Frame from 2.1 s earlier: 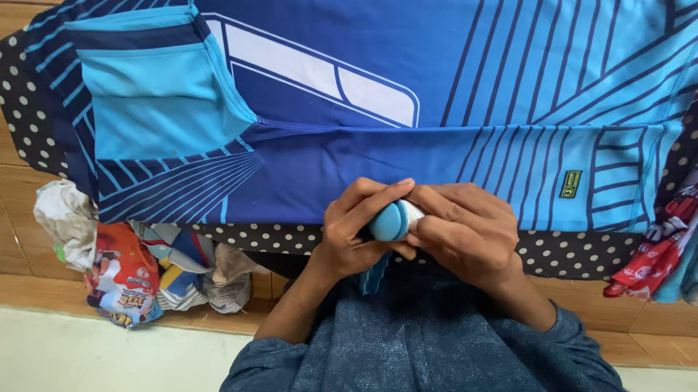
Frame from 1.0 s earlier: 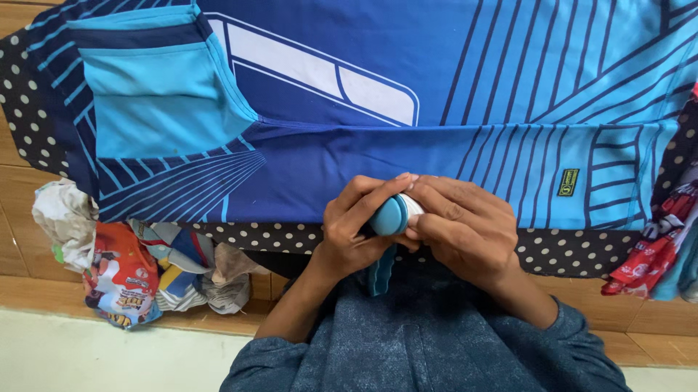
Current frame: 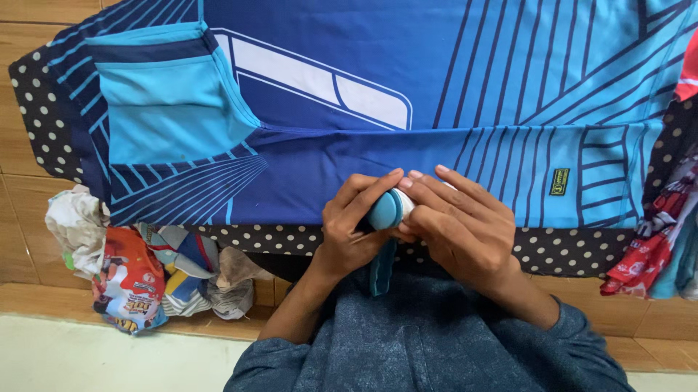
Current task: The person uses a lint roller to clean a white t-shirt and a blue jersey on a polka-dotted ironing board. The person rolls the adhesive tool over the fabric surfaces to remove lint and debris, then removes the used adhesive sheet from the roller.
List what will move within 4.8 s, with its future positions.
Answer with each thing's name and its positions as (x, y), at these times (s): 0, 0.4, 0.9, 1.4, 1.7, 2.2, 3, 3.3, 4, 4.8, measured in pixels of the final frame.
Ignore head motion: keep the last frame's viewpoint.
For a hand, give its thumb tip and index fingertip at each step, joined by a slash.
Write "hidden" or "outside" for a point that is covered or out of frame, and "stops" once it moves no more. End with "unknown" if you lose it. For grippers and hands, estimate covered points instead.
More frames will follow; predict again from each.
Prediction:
lint roller with blue handle: (395, 215) (406, 218) (421, 212) (416, 210) (411, 208) (408, 208) (419, 199) (424, 196) (400, 214) (409, 225)
white adhesive sheet: hidden hidden hidden hidden hidden hidden hidden (403, 202) (412, 206) (456, 222)
left hand: (413, 224)/(397, 173) (414, 239)/(399, 177) (410, 228)/(401, 180) (400, 226)/(399, 174) (385, 221)/(401, 167) (385, 215)/(398, 164) (395, 202)/(395, 189) (396, 213)/(384, 212) (410, 225)/(392, 177) (435, 245)/(424, 193)
right hand: (398, 222)/(412, 211) (405, 243)/(432, 202) (412, 239)/(432, 192) (407, 234)/(427, 200) (401, 228)/(419, 199) (402, 226)/(417, 204) (408, 212)/(431, 181) (422, 198)/(438, 163) (423, 199)/(427, 194) (471, 246)/(493, 219)

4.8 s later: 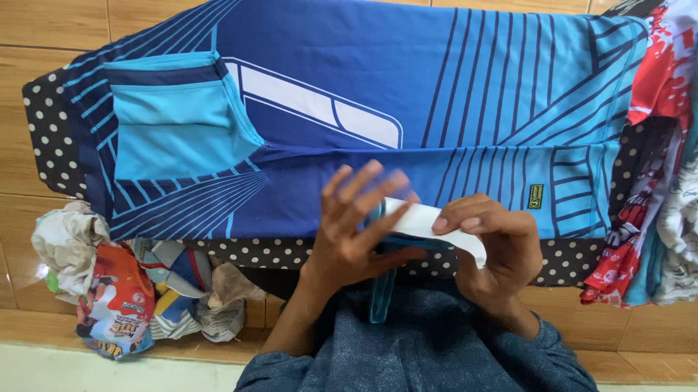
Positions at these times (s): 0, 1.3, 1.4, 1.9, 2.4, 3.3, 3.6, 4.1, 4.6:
lint roller with blue handle: (399, 233) (409, 249) (410, 238) (414, 233) (421, 228) (421, 216) (424, 213) (428, 214) (425, 207)
white adhesive sheet: (442, 226) (475, 255) (477, 257) (518, 277) (532, 302) (541, 293) (544, 298) (556, 303) (568, 333)
left hand: (424, 252)/(411, 203) (431, 250)/(432, 215) (421, 250)/(420, 213) (427, 253)/(414, 208) (430, 249)/(411, 193) (431, 230)/(415, 179) (428, 224)/(413, 172) (439, 241)/(407, 186) (440, 221)/(409, 174)
right hand: (456, 247)/(475, 222) (520, 285)/(527, 242) (549, 299)/(552, 257) (675, 333)/(646, 302) outside/(690, 375) outside/(674, 353) (681, 380)/(668, 362) outside/(688, 355) outside

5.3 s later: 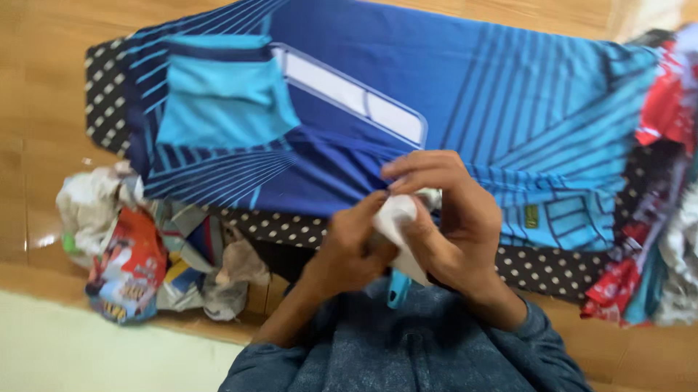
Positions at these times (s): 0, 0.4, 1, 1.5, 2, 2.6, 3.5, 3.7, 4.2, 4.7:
lint roller with blue handle: (430, 201) (430, 201) (430, 201) (430, 201) (476, 225) outside (669, 126) outside outside (683, 172)
white adhesive sheet: (399, 229) (312, 268) (285, 242) (300, 261) stops
blue patterned jersey: (382, 122) (382, 122) (382, 122) (382, 122) (382, 122) (381, 117) (397, 117) (393, 114) (388, 111) (388, 118)
left hand: (396, 235)/(395, 194) (283, 268)/(287, 229) (279, 243)/(282, 220) (386, 202)/(406, 159) (408, 205)/(401, 151) (439, 190)/(443, 151) (474, 206)/(474, 183) (465, 184)/(462, 166) (460, 214)/(463, 159) (358, 179)/(321, 117)
right hand: (401, 209)/(402, 188) (382, 263)/(357, 235) (330, 289)/(295, 283) (407, 261)/(412, 226) (442, 296)/(444, 275) (585, 180)/(618, 164) (571, 198)/(588, 163) (606, 183)/(612, 158) (623, 217)/(619, 192) (628, 230)/(622, 210)

